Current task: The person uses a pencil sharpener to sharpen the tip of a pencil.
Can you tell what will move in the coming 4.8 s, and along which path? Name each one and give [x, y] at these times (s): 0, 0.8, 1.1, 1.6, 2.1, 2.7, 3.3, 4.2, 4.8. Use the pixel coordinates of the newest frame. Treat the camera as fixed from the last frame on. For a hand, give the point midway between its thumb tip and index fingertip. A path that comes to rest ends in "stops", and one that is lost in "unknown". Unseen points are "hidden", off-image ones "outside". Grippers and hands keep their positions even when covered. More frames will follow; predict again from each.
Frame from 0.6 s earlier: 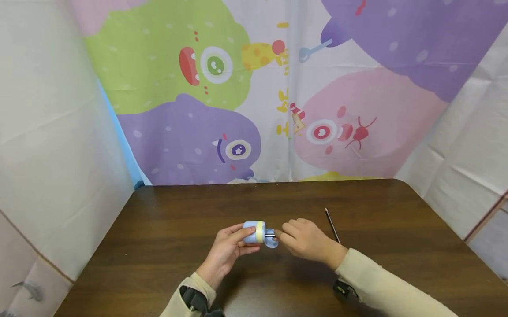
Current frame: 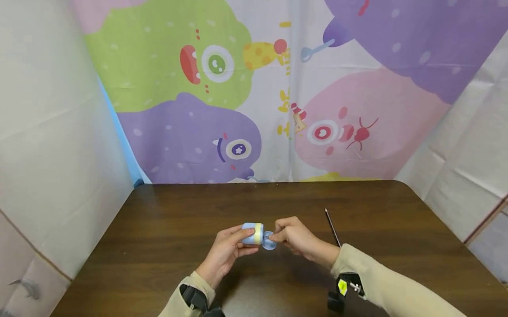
blue and yellow pencil sharpener: [254, 233] [254, 231] [253, 230] [251, 229] stops
short black pencil: [274, 237] [273, 236] [272, 235] [274, 233] [283, 233] [292, 226] [315, 221] [315, 236] [315, 237]
right hand: [272, 235] [268, 231] [266, 231] [268, 227] [271, 229] [283, 221] [303, 214] [307, 229] [307, 229]

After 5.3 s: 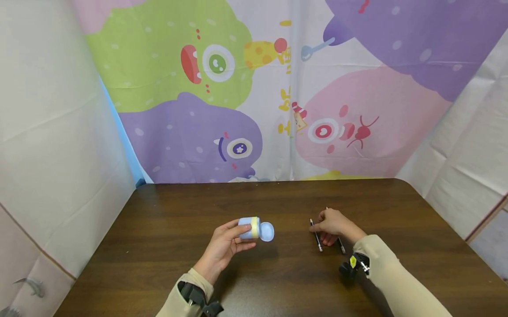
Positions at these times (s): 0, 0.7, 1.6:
blue and yellow pencil sharpener: [250, 228] [240, 225] [218, 224]
left hand: [248, 221] [236, 220] [216, 216]
right hand: [308, 226] [317, 217] [330, 217]

